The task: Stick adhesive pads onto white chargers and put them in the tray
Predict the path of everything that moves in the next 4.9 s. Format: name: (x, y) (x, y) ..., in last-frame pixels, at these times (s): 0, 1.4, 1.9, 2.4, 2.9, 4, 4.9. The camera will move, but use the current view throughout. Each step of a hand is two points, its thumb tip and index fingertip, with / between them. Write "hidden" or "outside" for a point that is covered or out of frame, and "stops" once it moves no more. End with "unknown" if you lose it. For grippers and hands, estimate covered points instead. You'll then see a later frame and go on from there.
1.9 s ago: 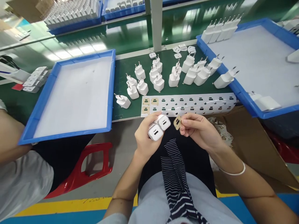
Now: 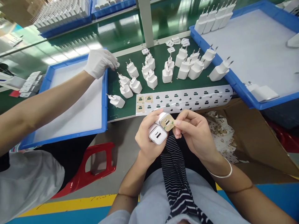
pair of white chargers: (161, 129) (147, 129) (151, 128) (151, 130) (151, 128) (152, 122) (159, 123)
tan adhesive pad: (167, 122) (152, 126) (155, 124) (154, 126) (154, 124) (155, 118) (163, 118)
tan adhesive pad: (149, 98) (149, 98) (149, 98) (149, 98) (146, 105) (146, 90) (149, 124)
white pad backing sheet: (184, 100) (184, 100) (184, 100) (181, 108) (180, 108) (180, 95) (180, 97)
left hand: (170, 128)/(160, 118) (160, 131)/(149, 123) (155, 127)/(153, 123) (151, 129)/(153, 124) (152, 127)/(152, 122) (158, 123)/(151, 117) (164, 123)/(159, 115)
right hand: (172, 122)/(179, 127) (154, 118)/(158, 115) (157, 112)/(154, 106) (157, 112)/(155, 111) (155, 111)/(157, 110) (156, 88)/(161, 85) (160, 123)/(167, 132)

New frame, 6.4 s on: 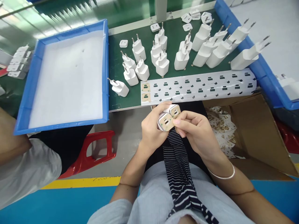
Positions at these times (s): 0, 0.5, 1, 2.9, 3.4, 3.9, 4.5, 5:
pair of white chargers: (169, 117) (169, 118) (168, 118) (117, 87) (121, 88) (125, 89) stops
white charger: outside outside outside outside outside outside (214, 123) (124, 140)
white charger: outside outside outside outside outside outside (241, 113) (187, 120)
left hand: (175, 119)/(171, 108) (174, 119)/(170, 108) (177, 120)/(170, 110) (154, 82)/(142, 86) (132, 86)/(139, 81) (163, 110)/(166, 108) (222, 142)/(232, 88) (151, 135)/(140, 125)
right hand: (171, 120)/(180, 128) (170, 121)/(178, 129) (169, 121)/(185, 133) (216, 115)/(203, 109) outside outside (277, 115)/(224, 98) (200, 124)/(173, 120)

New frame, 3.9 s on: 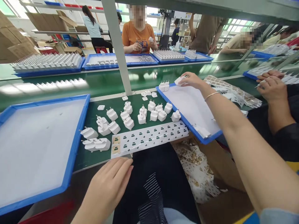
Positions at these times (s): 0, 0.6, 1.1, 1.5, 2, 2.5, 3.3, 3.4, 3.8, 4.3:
white charger: (178, 82) (162, 174) (90, 208) (113, 192) (113, 194) (117, 184) (119, 187) (119, 187) (119, 186) (113, 188)
white charger: (184, 79) (176, 163) (151, 172) (150, 173) (128, 178) (123, 172) stops
tan adhesive pad: (116, 149) (116, 149) (116, 149) (116, 149) (116, 149) (116, 149) (116, 149) (119, 155) (118, 153) (132, 155)
left hand: (130, 166)/(134, 162) (172, 187)/(155, 152) (116, 196)/(107, 187) (132, 190)/(123, 175) (136, 195)/(125, 171) (121, 177)/(122, 166) (118, 179)/(123, 168) (118, 178)/(123, 168) (118, 178)/(123, 169) (128, 178)/(119, 167)
right hand: (178, 85)/(181, 78) (184, 162)/(165, 151) (158, 173)/(141, 173) (156, 173)/(140, 174) (131, 180)/(124, 180) (125, 155)/(123, 156) (124, 158)/(126, 161) (124, 157)/(125, 160) (120, 152)/(121, 152) (135, 153)/(137, 149)

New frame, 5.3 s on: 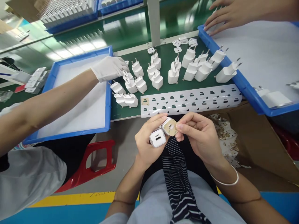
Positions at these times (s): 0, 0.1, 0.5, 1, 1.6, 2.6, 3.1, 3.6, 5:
white charger: (157, 138) (158, 137) (158, 138) (158, 138) (140, 135) (150, 132) (148, 130) (141, 134) (162, 132)
white charger: (169, 126) (169, 126) (168, 126) (168, 126) (150, 126) (153, 124) (153, 124) (150, 125) (168, 120)
tan adhesive pad: (170, 128) (170, 127) (169, 126) (168, 126) (150, 126) (152, 124) (152, 123) (149, 125) (169, 120)
tan adhesive pad: (145, 101) (145, 101) (145, 101) (145, 101) (145, 101) (148, 108) (149, 89) (166, 117) (163, 132)
white pad backing sheet: (191, 101) (191, 101) (191, 101) (191, 101) (191, 101) (191, 105) (192, 105) (195, 135) (195, 135)
left hand: (172, 132)/(168, 119) (172, 131)/(169, 119) (171, 131)/(169, 119) (170, 131)/(168, 119) (156, 131)/(150, 120) (148, 128)/(153, 120) (153, 126)/(152, 120) (155, 128)/(148, 120) (170, 126)/(166, 115)
right hand: (174, 125)/(179, 128) (174, 125)/(179, 128) (173, 125)/(177, 127) (172, 124)/(177, 127) (152, 112)/(153, 110) (152, 112)/(153, 114) (149, 89)/(151, 89) (167, 119)/(169, 113) (167, 132)/(171, 134)

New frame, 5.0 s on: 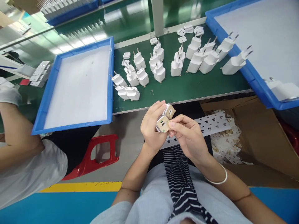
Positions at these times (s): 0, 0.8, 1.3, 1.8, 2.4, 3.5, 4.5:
white charger: (162, 124) (162, 124) (162, 124) (162, 124) (161, 124) (166, 122) (171, 123)
white charger: (169, 112) (168, 112) (169, 112) (168, 112) (167, 111) (172, 113) (183, 117)
tan adhesive pad: (170, 112) (170, 112) (169, 112) (169, 112) (168, 111) (173, 113) (183, 116)
tan adhesive pad: (163, 124) (163, 124) (163, 124) (162, 123) (161, 123) (166, 122) (172, 123)
left hand: (171, 118)/(167, 107) (172, 119)/(168, 107) (171, 118)/(168, 107) (170, 118)/(167, 107) (169, 117)/(166, 106) (174, 121)/(171, 109) (191, 125)/(183, 112)
right hand: (167, 124)/(171, 126) (168, 123)/(171, 125) (168, 123)/(171, 125) (167, 123)/(170, 125) (166, 122)/(169, 124) (157, 132)/(169, 106) unknown

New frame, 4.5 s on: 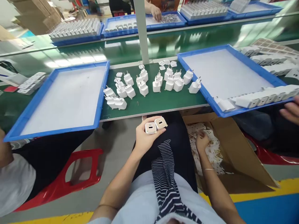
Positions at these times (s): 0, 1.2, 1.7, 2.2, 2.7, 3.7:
white charger: (150, 128) (163, 131) (163, 130) (160, 131) (160, 136) (164, 137)
white charger: (160, 123) (174, 130) (174, 132) (172, 135) (174, 140) (177, 137)
tan adhesive pad: (160, 123) (175, 130) (175, 130) (173, 130) (176, 136) (180, 132)
tan adhesive pad: (150, 128) (163, 131) (163, 129) (160, 129) (160, 134) (164, 137)
left hand: (166, 130)/(160, 119) (181, 142)/(176, 127) (180, 143)/(175, 128) (178, 140)/(174, 130) (181, 150)/(177, 136) (182, 149)/(178, 132)

